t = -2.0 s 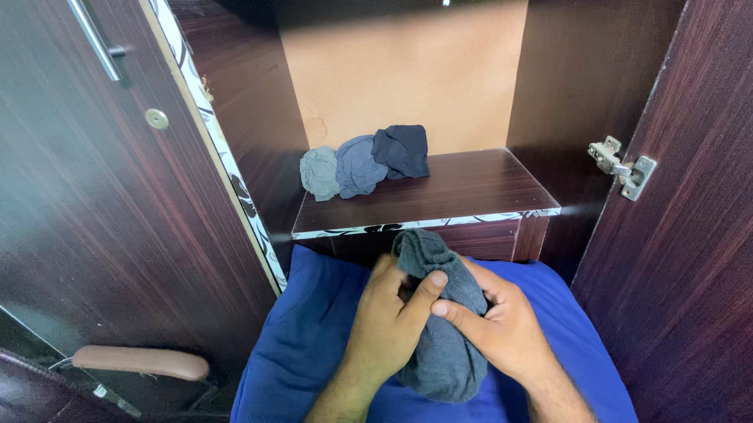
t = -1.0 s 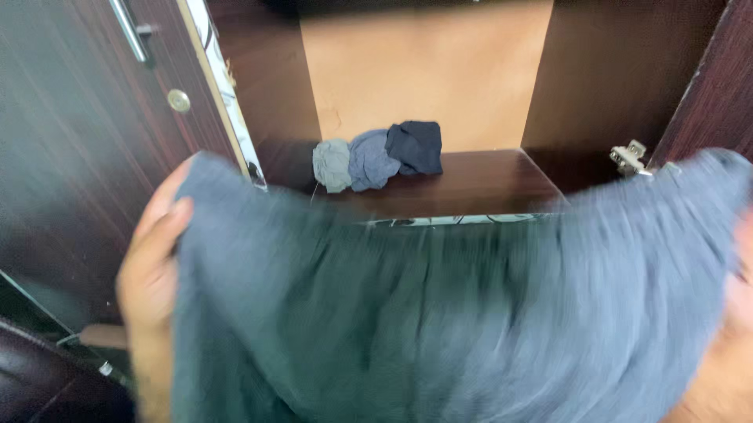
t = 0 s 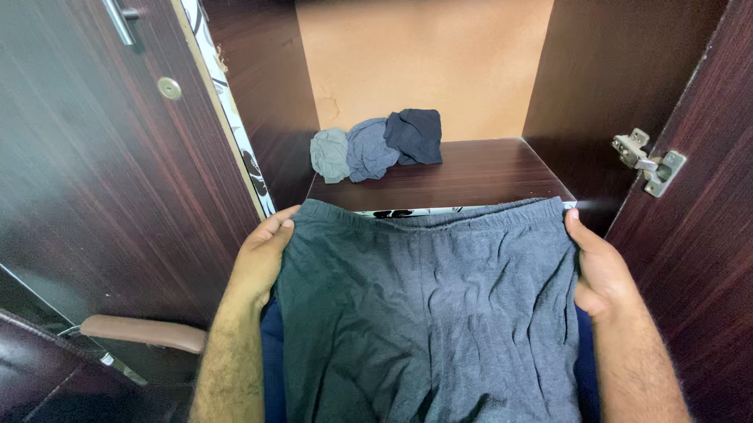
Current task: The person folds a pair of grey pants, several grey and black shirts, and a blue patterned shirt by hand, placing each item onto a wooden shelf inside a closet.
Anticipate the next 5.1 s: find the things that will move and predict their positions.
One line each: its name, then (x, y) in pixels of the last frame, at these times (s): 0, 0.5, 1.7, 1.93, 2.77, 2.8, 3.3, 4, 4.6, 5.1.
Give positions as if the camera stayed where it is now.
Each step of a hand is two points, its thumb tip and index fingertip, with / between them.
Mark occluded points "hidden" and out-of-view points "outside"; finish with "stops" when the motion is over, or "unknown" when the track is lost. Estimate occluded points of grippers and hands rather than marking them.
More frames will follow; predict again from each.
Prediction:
grey pants: (426, 320) (419, 318) (458, 337) (441, 323) hidden hidden outside outside hidden hidden
left hand: (289, 222)/(304, 211) (266, 222)/(277, 203) (373, 268)/(380, 233) (371, 262)/(372, 253) outside outside outside outside (373, 262)/(379, 250) (394, 163)/(383, 147)
right hand: (570, 214)/(545, 219) (556, 217)/(528, 218) (534, 316)/(503, 269) (507, 250)/(476, 259) (145, 199)/(134, 218) (108, 211)/(103, 228) outside (122, 365)/(119, 359) (415, 199)/(406, 193) (446, 176)/(442, 162)

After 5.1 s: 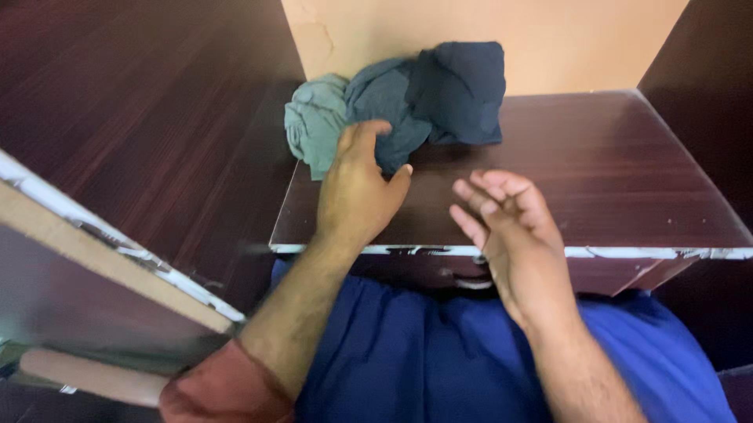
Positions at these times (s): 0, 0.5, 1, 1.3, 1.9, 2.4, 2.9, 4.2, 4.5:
dark blue-grey T-shirt: (386, 106) (391, 127) (401, 232) (430, 330) (452, 394) (410, 408) (397, 419) outside outside
left hand: (405, 166)/(389, 139) (363, 139)/(356, 112) (342, 252)/(361, 232) (336, 325)/(360, 303) outside (339, 399)/(359, 360) (309, 392)/(361, 367) outside outside
right hand: (488, 203)/(486, 179) (490, 206)/(486, 176) (448, 308)/(486, 238) (469, 390)/(556, 323) (508, 390)/(508, 353) outside/(526, 368) outside/(478, 416) unknown

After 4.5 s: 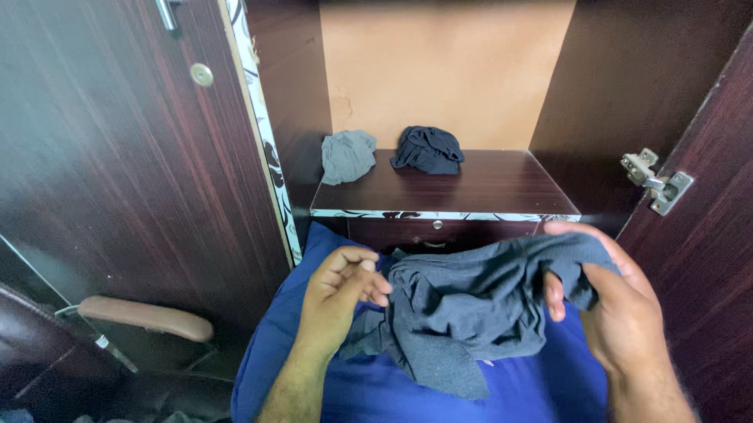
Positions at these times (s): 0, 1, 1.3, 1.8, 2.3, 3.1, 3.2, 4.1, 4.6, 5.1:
dark blue-grey T-shirt: (471, 305) (479, 257) (505, 258) (430, 299) (408, 273) (363, 215) (412, 229) (435, 298) (435, 301) (437, 327)
left hand: (370, 267)/(379, 261) (447, 309)/(428, 298) (411, 298)/(411, 292) (356, 266)/(360, 214) (283, 181)/(298, 177) outside (109, 35)/(95, 47) (329, 187)/(339, 191) (331, 188)/(341, 193) (438, 240)/(434, 233)
right hand: (584, 259)/(552, 229) (674, 195)/(613, 177) (742, 146)/(715, 131) (507, 287)/(525, 195) (583, 214)/(613, 96) (630, 107)/(628, 80) (604, 121)/(606, 103) (534, 209)/(527, 216) (533, 214)/(526, 220) (459, 240)/(441, 246)

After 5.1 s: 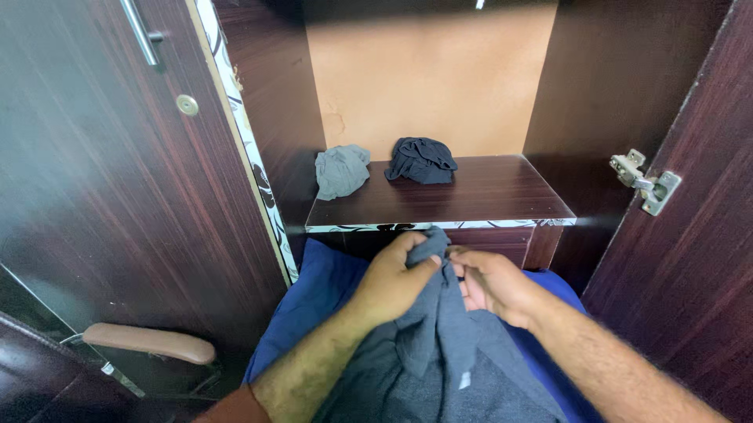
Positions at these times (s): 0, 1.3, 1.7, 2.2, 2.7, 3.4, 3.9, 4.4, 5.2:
dark blue-grey T-shirt: (435, 347) (451, 315) (423, 330) (186, 404) outside outside hidden hidden hidden
light grey-green shirt: (341, 170) (341, 170) (341, 170) (341, 170) (341, 170) (341, 170) (341, 170) (349, 151) (426, 237)
left hand: (433, 258)/(429, 251) (439, 316)/(432, 263) (404, 297)/(405, 269) (147, 368)/(159, 333) outside (122, 376)/(99, 356) (362, 209)/(357, 196) (355, 179)/(334, 156) (370, 255)/(387, 250)
right hand: (455, 257)/(437, 263) (474, 249)/(452, 254) (457, 258)/(447, 267) (200, 300)/(204, 311) outside (126, 375)/(116, 359) (371, 207)/(359, 201) (418, 191)/(408, 180) (425, 255)/(424, 234)

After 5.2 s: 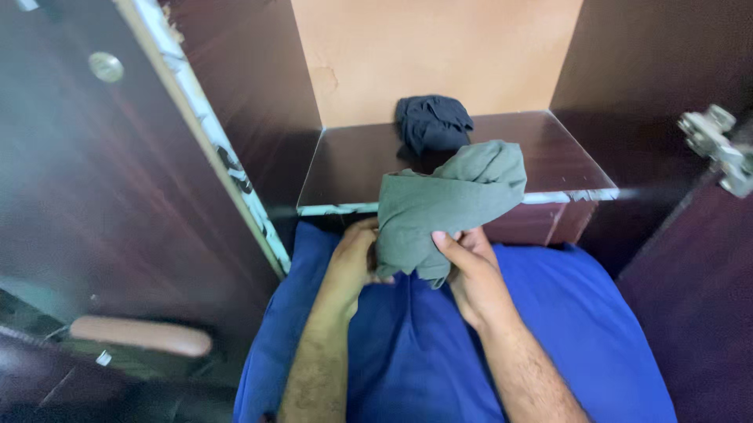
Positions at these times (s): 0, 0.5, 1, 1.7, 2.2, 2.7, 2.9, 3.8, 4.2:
light grey-green shirt: (438, 211) (396, 278) (396, 305) (454, 305) (433, 302) (427, 303) (418, 293) (441, 340) (382, 268)
left hand: (371, 232)/(391, 225) (355, 271)/(370, 253) (363, 272)/(398, 272) (407, 315)/(392, 273) (360, 283)/(366, 277) (353, 274)/(363, 259) (343, 267)/(357, 254) (405, 310)/(390, 257) (240, 210)/(254, 177)
right hand: (437, 234)/(435, 208) (468, 271)/(459, 238) (429, 342)/(417, 280) (470, 278)/(466, 253) (499, 245)/(485, 222) (446, 286)/(462, 212) (466, 260)/(478, 208) (457, 252)/(445, 210) (558, 186)/(512, 140)

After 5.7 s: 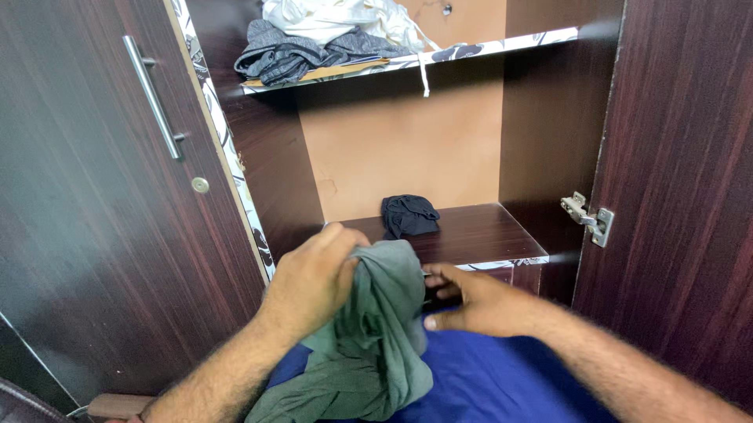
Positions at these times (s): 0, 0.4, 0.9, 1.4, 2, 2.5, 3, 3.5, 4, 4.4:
light grey-green shirt: (371, 329) (376, 337) (409, 368) (412, 241) (431, 329) (416, 339) (268, 392) outside outside outside
left hand: (354, 264)/(362, 251) (354, 272)/(350, 265) (313, 371)/(325, 343) (305, 210)/(297, 200) (320, 274)/(326, 271) (340, 270)/(346, 273) (220, 334)/(243, 312) outside outside outside
right hand: (424, 326)/(419, 263) (428, 282)/(412, 264) (496, 299)/(492, 276) (557, 178)/(551, 170) (544, 244)/(526, 245) (502, 269)/(482, 275) (292, 395)/(263, 328) outside outside outside

